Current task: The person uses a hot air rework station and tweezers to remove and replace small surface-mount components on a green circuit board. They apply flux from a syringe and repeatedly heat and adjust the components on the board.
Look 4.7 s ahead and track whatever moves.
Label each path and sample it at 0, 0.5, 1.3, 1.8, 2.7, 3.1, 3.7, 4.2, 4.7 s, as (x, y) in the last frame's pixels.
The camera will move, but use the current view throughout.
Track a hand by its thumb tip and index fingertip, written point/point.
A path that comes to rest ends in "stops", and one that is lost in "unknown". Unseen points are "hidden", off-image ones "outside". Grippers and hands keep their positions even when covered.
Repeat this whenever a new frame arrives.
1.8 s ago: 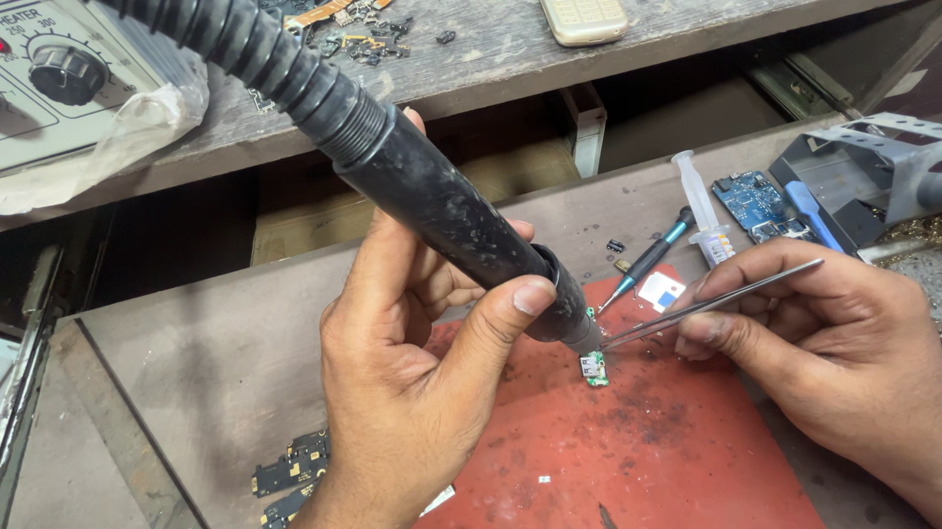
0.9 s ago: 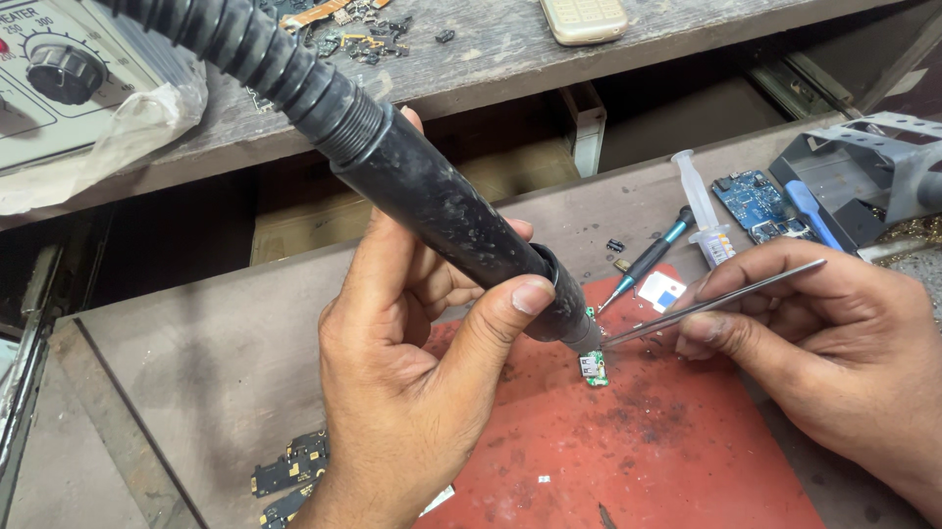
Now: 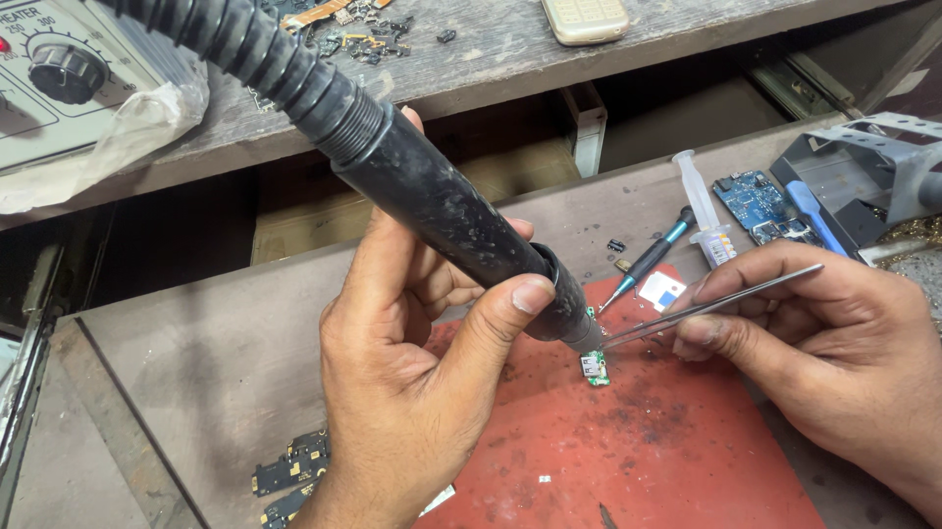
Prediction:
right hand: (699, 326)/(694, 302) (698, 328)/(693, 300) (704, 324)/(703, 295) stops

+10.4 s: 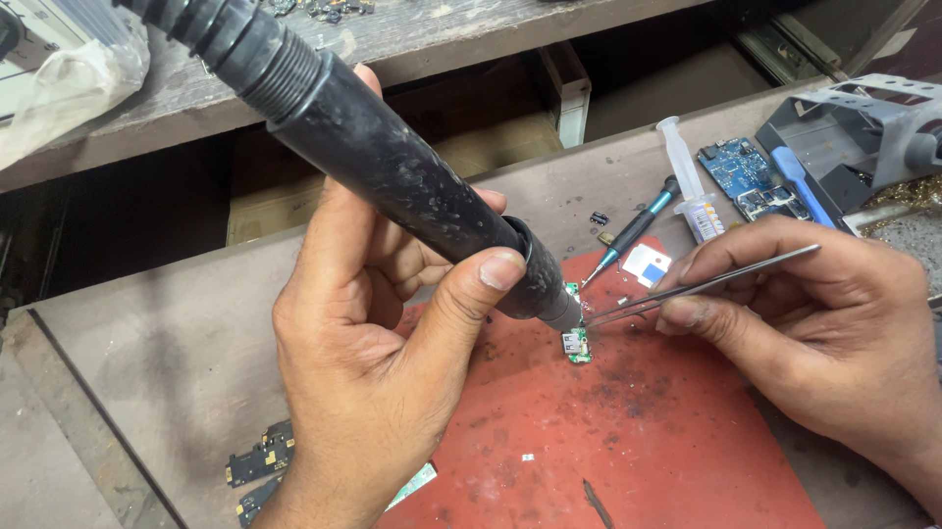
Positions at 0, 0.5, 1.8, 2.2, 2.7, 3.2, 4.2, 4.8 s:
right hand: (685, 306)/(682, 278) (688, 310)/(687, 277) (699, 299)/(703, 266) stops

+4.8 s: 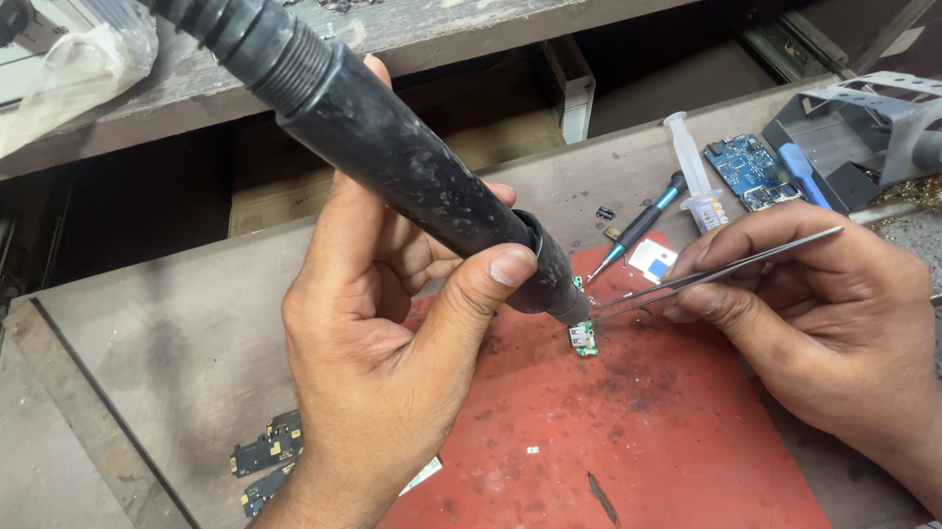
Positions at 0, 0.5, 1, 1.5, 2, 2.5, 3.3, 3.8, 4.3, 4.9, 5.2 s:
black hot air gun: (418, 179) (415, 179) (418, 180) (392, 173) (393, 175) (394, 172) (355, 157) (362, 159) (405, 175) stops
straight steel tweezers: (717, 270) (710, 274) (710, 277) (698, 275) (701, 272) (702, 283) (689, 290) (676, 292) (731, 236) (703, 245) (697, 249)
left hand: (517, 253)/(377, 89) (511, 252)/(386, 99) (520, 253)/(378, 92) (506, 241)/(349, 72) (503, 242)/(351, 75) (504, 246)/(351, 77) (478, 221)/(311, 63) (482, 229)/(317, 70) (510, 245)/(353, 82) (511, 250)/(354, 89) (514, 240)/(353, 74)
right hand: (699, 291)/(705, 258) (692, 297)/(695, 267) (690, 297)/(691, 269) (683, 294)/(687, 266) (683, 293)/(690, 260) (680, 301)/(685, 276) (662, 310)/(671, 280) (652, 311)/(659, 283) (720, 262)/(735, 208) (701, 263)/(731, 197) (698, 266)/(723, 225)

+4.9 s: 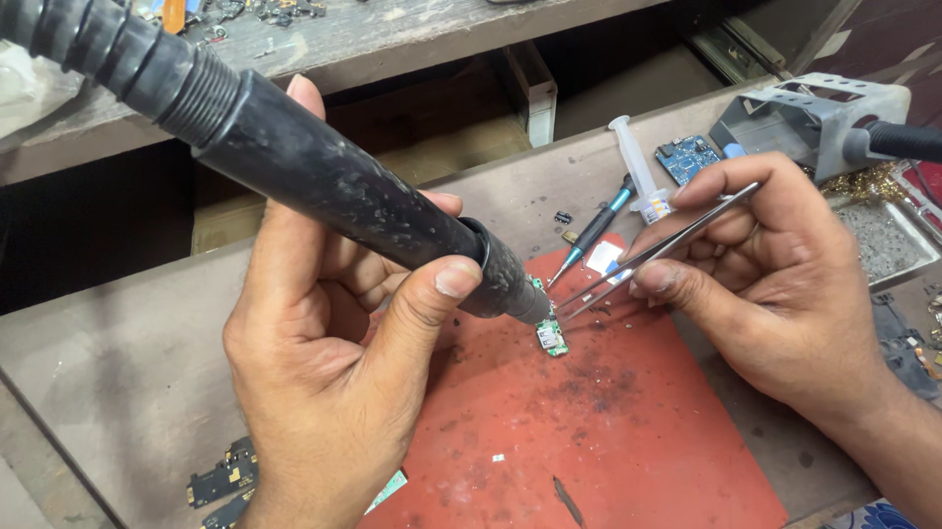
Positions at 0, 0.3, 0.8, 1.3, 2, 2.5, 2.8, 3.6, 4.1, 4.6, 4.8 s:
black hot air gun: (353, 190) (350, 188) (350, 188) (347, 188) (352, 183) (354, 185) (352, 188) (343, 196) (336, 209) stops
straight steel tweezers: (659, 248) (654, 252) (657, 255) (657, 256) (656, 252) (656, 251) (655, 253) (654, 257) (645, 243) (745, 247) (699, 284)
left hand: (462, 263)/(293, 104) (464, 253)/(291, 90) (461, 254)/(294, 96) (459, 257)/(317, 104) (469, 256)/(310, 91) (468, 266)/(317, 103) (469, 262)/(313, 99) (451, 266)/(297, 116) (449, 253)/(265, 101) (445, 259)/(272, 112) (446, 257)/(264, 115)
right hand: (659, 266)/(683, 201) (656, 268)/(678, 228) (653, 270)/(680, 233) (650, 271)/(679, 234) (654, 265)/(677, 230) (654, 266)/(680, 228) (653, 268)/(678, 230) (648, 268)/(679, 227) (649, 258)/(673, 219) (740, 264)/(757, 247) (718, 316)/(731, 305)

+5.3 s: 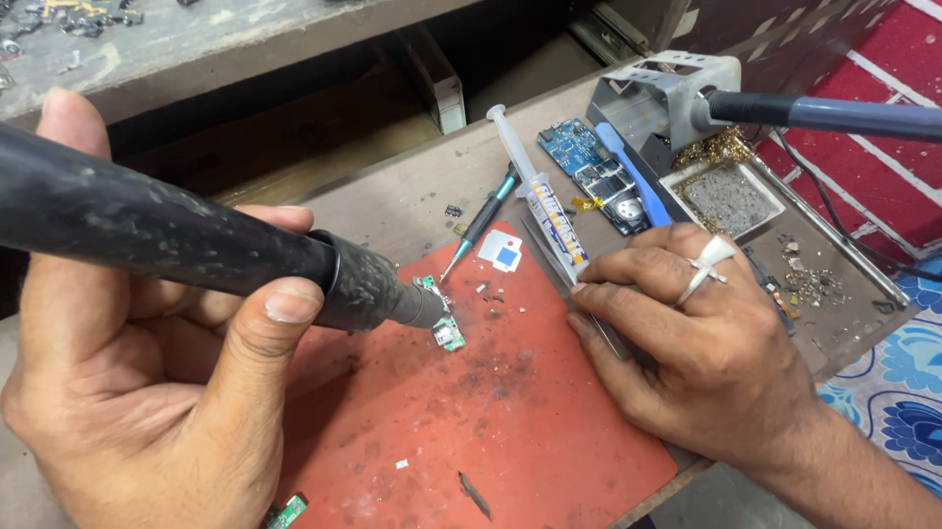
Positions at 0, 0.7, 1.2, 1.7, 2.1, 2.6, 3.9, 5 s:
straight steel tweezers: (578, 291) (569, 302) (570, 295) (580, 276) (619, 276) (619, 250) (522, 237) (524, 240)
left hand: (309, 267)/(78, 124) (317, 265)/(86, 124) (312, 263)/(74, 117) (313, 263)/(71, 117) (309, 271)/(77, 125) (309, 269)/(76, 127) (317, 274)/(116, 121) (315, 280)/(123, 135)
right hand: (583, 321)/(583, 298) (565, 350)/(571, 299) (574, 340)/(576, 297) (602, 306)/(594, 282) (621, 281)/(640, 267) (596, 281)/(602, 228) (509, 264)/(508, 249) (510, 269)/(510, 252)

